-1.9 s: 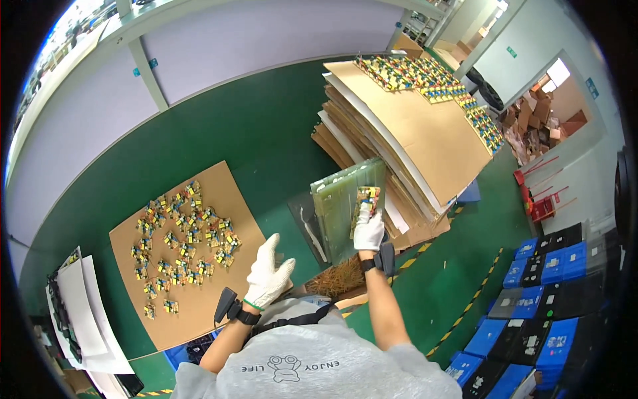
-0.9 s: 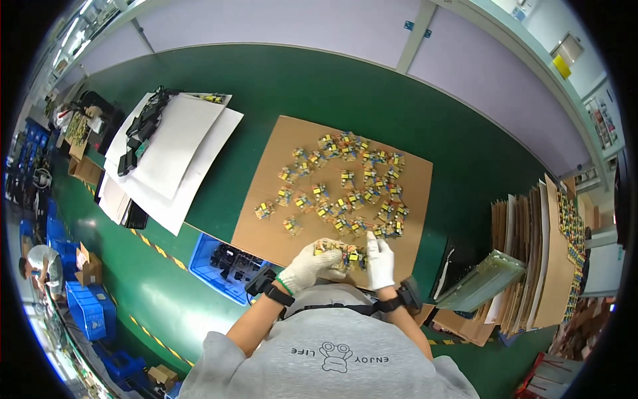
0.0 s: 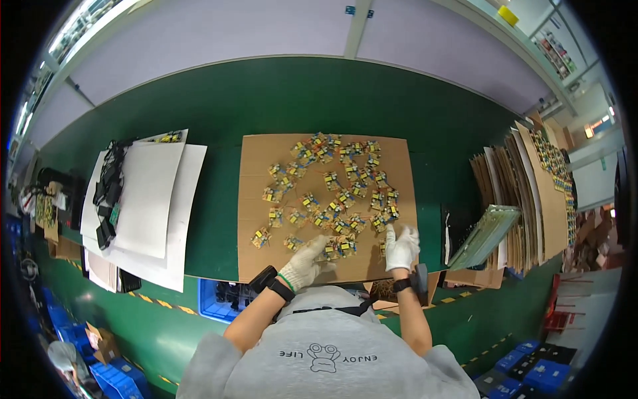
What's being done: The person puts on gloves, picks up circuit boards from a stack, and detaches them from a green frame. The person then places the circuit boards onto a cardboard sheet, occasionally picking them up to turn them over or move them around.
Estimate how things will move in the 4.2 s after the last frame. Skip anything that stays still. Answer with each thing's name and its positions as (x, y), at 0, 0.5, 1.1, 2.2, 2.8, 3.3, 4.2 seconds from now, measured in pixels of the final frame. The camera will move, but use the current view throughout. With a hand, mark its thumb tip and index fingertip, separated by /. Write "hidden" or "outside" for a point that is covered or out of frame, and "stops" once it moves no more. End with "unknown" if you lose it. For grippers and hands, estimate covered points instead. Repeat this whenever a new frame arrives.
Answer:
small circuit board: (385, 247) (385, 247) hidden (394, 241) (397, 242) (397, 242) hidden
small circuit board: hidden hidden (373, 247) (386, 246) (386, 246) (386, 246) hidden
small circuit board: hidden hidden hidden (364, 263) (345, 245) (342, 260) hidden
left hand: (322, 237)/(331, 238) (332, 226)/(341, 241) (355, 241)/(341, 224) (329, 252)/(315, 234) (325, 247)/(309, 241) (325, 252)/(312, 238) (346, 225)/(331, 212)
right hand: (390, 229)/(396, 229) (369, 231)/(360, 241) (388, 229)/(383, 238) (396, 242)/(408, 237) (342, 258)/(350, 248) (341, 265)/(346, 254) (549, 163)/(552, 166)

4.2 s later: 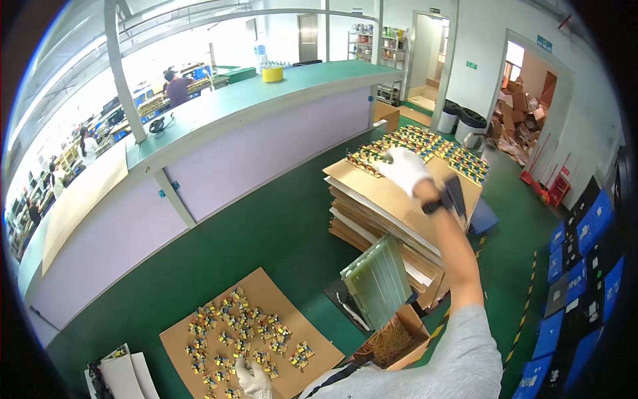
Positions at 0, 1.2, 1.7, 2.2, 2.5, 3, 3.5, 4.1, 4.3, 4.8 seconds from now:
circuit board panel with yellow components: (367, 163) (332, 322) (376, 314) (392, 276) (394, 276) (395, 280) (316, 348) (270, 370) (271, 367) (281, 350)
left hand: (253, 363)/(240, 359) (326, 329)/(329, 319) (362, 336)/(341, 317) (337, 334)/(322, 325) (337, 335)/(325, 328) (335, 336)/(321, 325) (304, 351)/(311, 341) (250, 377)/(261, 369) (254, 372)/(267, 365) (261, 349)/(276, 349)
right hand: (376, 169)/(387, 162) (346, 303)/(343, 291) (377, 306)/(379, 311) (388, 278)/(398, 280) (393, 273)/(399, 277) (397, 275)/(397, 279) (334, 317)/(338, 323) (300, 318)/(309, 314) (303, 321)/(309, 318) (290, 325)/(283, 335)

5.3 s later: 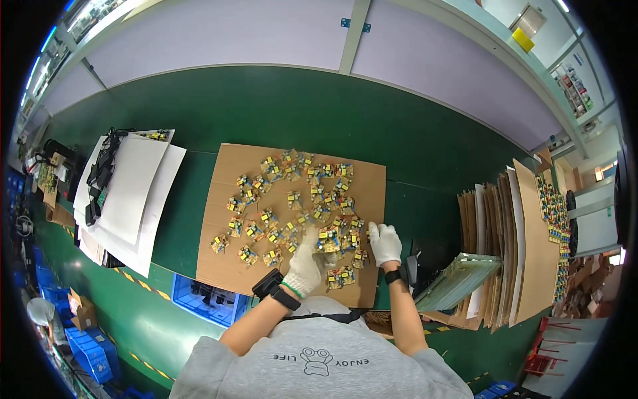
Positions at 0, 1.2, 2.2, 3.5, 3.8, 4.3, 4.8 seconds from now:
circuit board panel with yellow components: (335, 239) (350, 235) hidden hidden hidden hidden hidden
circuit board panel with yellow components: hidden hidden hidden (538, 194) (554, 224) (463, 295) (465, 288)
left hand: (312, 230)/(326, 232) (338, 237)/(331, 229) (221, 190)/(215, 189) (230, 239)/(218, 236) (264, 223)/(256, 215) (350, 243)/(347, 231) (360, 255)/(359, 243)
right hand: (373, 224)/(381, 225) (362, 223)/(357, 233) (357, 208)/(367, 203) (519, 182)/(521, 187) (541, 209)/(532, 212) (448, 288)/(456, 295) (460, 282)/(459, 287)

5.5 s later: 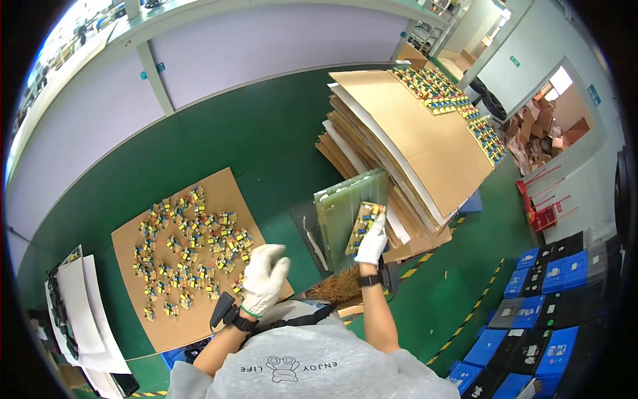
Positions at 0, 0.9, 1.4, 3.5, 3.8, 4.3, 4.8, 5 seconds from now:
circuit board panel with yellow components: (365, 228) (376, 222) (375, 218) (220, 266) (199, 260) (201, 248) (206, 236) (196, 237)
left hand: (286, 264)/(282, 250) (284, 245)/(254, 206) (274, 248)/(258, 226) (201, 272)/(210, 266) (184, 267)/(195, 258) (188, 249)/(197, 248) (194, 232)/(204, 234) (184, 232)/(194, 228)
right hand: (383, 215)/(368, 217) (370, 228)/(375, 230) (372, 221)/(378, 224) (225, 234)/(224, 233) (233, 182)/(233, 191) (221, 188)/(229, 182) (208, 211)/(215, 225) (219, 193)/(220, 211)

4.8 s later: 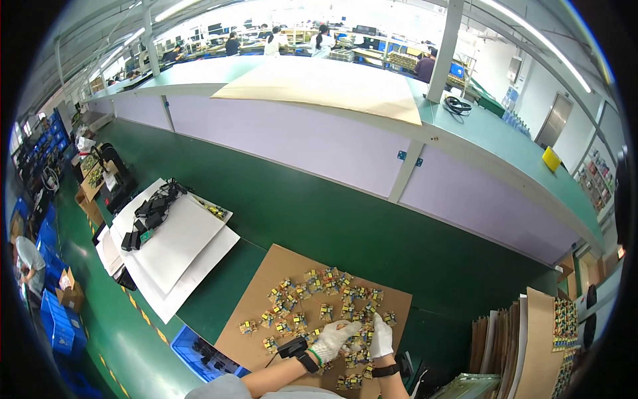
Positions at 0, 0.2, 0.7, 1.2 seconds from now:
circuit board panel with yellow components: (359, 330) (353, 326) (339, 326) (360, 327)
left hand: (358, 324)/(359, 328) (350, 316)/(355, 318) (322, 315)/(331, 318) (353, 327)/(345, 314)
right hand: (376, 314)/(369, 326) (390, 306)/(378, 317) (389, 301)/(394, 305) (375, 318)/(367, 326)

